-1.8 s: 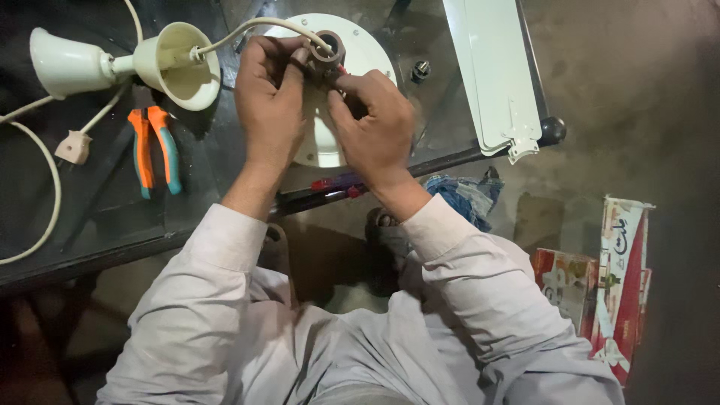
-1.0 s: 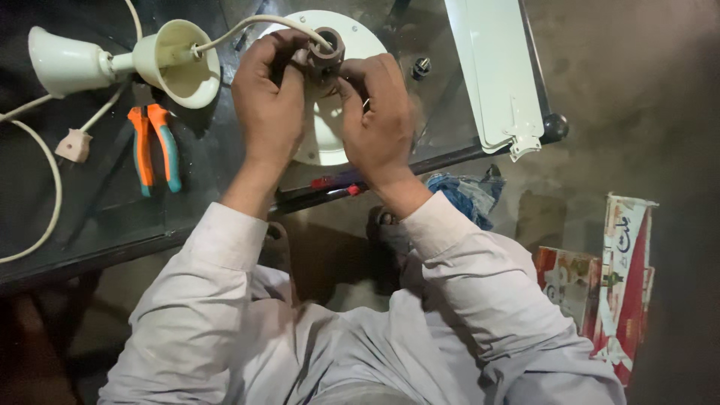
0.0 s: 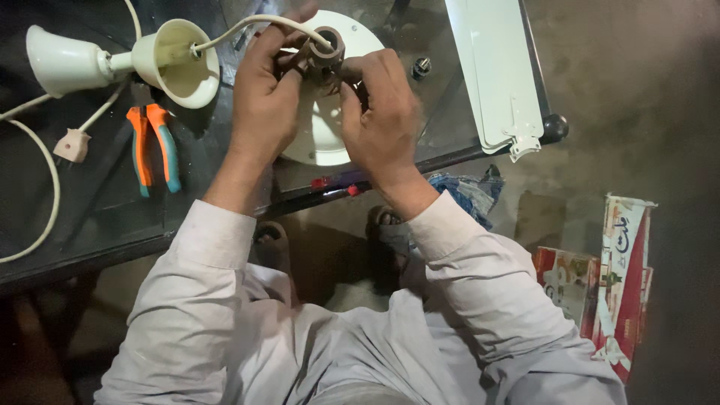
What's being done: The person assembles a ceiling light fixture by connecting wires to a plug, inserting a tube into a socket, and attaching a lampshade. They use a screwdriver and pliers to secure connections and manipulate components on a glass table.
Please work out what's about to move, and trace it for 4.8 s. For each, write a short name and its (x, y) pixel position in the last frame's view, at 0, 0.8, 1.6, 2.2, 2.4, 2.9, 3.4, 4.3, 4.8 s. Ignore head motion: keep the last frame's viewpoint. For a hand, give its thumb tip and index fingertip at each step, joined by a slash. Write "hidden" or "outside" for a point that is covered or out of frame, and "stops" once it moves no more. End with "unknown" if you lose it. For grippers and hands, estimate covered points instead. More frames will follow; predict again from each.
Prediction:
left hand: (301, 60)/outside (299, 44)/(314, 16) (317, 84)/(315, 30) (318, 84)/(309, 42) (316, 82)/(309, 41) (313, 78)/(308, 37) (316, 77)/(301, 34) (331, 90)/(331, 71) (320, 95)/(328, 86)
right hand: (344, 85)/(347, 72) (343, 80)/(346, 68) (343, 85)/(353, 80) (344, 82)/(353, 79) (344, 84)/(352, 80) (341, 85)/(350, 79) (345, 94)/(347, 84) (343, 90)/(346, 84) (377, 77)/(375, 61)

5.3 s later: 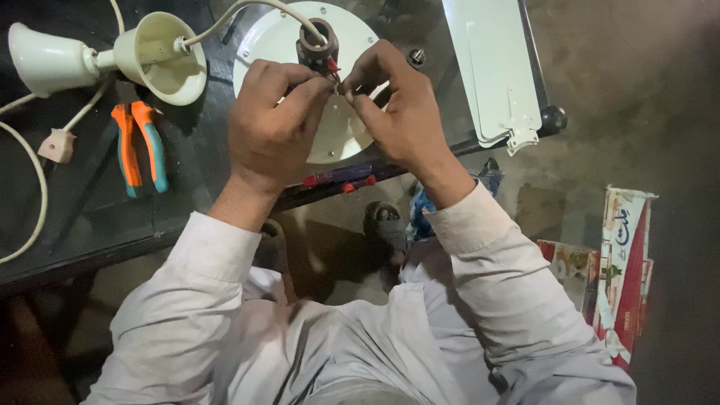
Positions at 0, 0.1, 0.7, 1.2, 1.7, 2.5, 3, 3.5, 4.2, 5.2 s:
left hand: (327, 93)/(325, 82) (323, 92)/(325, 81) (326, 95)/(326, 82) (319, 92)/(321, 83) (320, 91)/(322, 81) (320, 87)/(328, 77) (315, 88)/(314, 76) (322, 91)/(315, 81) (319, 91)/(329, 79) (312, 94)/(328, 83)
right hand: (357, 95)/(357, 80) (358, 102)/(352, 88) (363, 94)/(355, 75) (346, 103)/(349, 65) (340, 75)/(353, 65) (344, 83)/(354, 64) (350, 85)/(348, 72) (345, 79)/(345, 70) (342, 81)/(356, 60) (348, 89)/(362, 67)

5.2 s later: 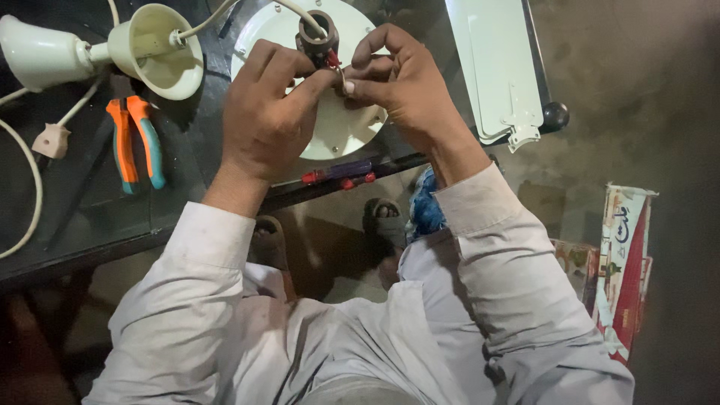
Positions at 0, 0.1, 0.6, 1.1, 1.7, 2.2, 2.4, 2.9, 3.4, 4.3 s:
thin red and dark wire ends: (336, 64) (337, 65) (337, 67) (332, 67) (334, 65) (336, 65) (336, 66) (335, 68) (336, 65) (325, 81)
left hand: (311, 89)/(327, 78) (312, 89)/(326, 81) (312, 100)/(304, 90) (323, 89)/(316, 84) (325, 88)/(314, 77) (326, 86)/(319, 80) (328, 89)/(323, 79) (326, 86)/(334, 79) (328, 79)/(338, 79) (313, 87)/(307, 82)
right hand: (347, 85)/(362, 61) (347, 87)/(360, 63) (344, 93)/(353, 66) (343, 90)/(353, 63) (353, 81)/(347, 71) (345, 79)/(346, 62) (344, 85)/(347, 63) (353, 79)/(362, 56) (349, 74)/(348, 70) (340, 85)/(334, 77)

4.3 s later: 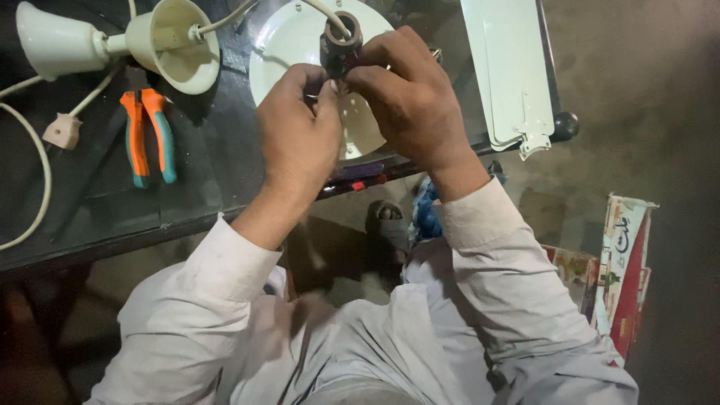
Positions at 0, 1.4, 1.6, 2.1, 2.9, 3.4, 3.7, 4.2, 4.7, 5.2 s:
thin red and dark wire ends: (342, 79) (334, 77) (331, 76) (330, 77) (326, 70) (330, 70) (328, 74) (329, 70) (330, 76) (330, 78)
left hand: (329, 84)/(322, 79) (325, 82)/(317, 81) (324, 82)/(320, 86) (326, 83)/(320, 87) (321, 78)/(309, 76) (308, 100)/(309, 84) (312, 87)/(318, 73) (310, 86)/(318, 71) (328, 99)/(317, 77) (330, 86)/(320, 65)
right hand: (357, 83)/(353, 75) (337, 81)/(343, 67) (331, 83)/(345, 70) (331, 82)/(340, 72) (331, 75)/(337, 66) (334, 76)/(340, 65) (335, 80)/(341, 67) stops

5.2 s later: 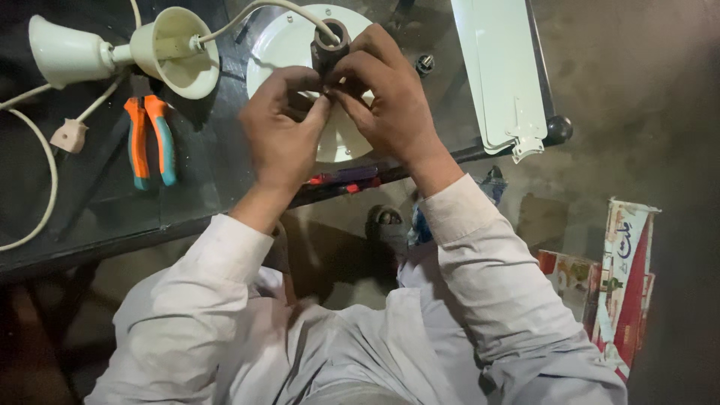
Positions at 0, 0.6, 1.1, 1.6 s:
right hand: (331, 92)/(337, 78) (336, 87)/(337, 73) (331, 82)/(338, 68) (353, 88)/(339, 70)

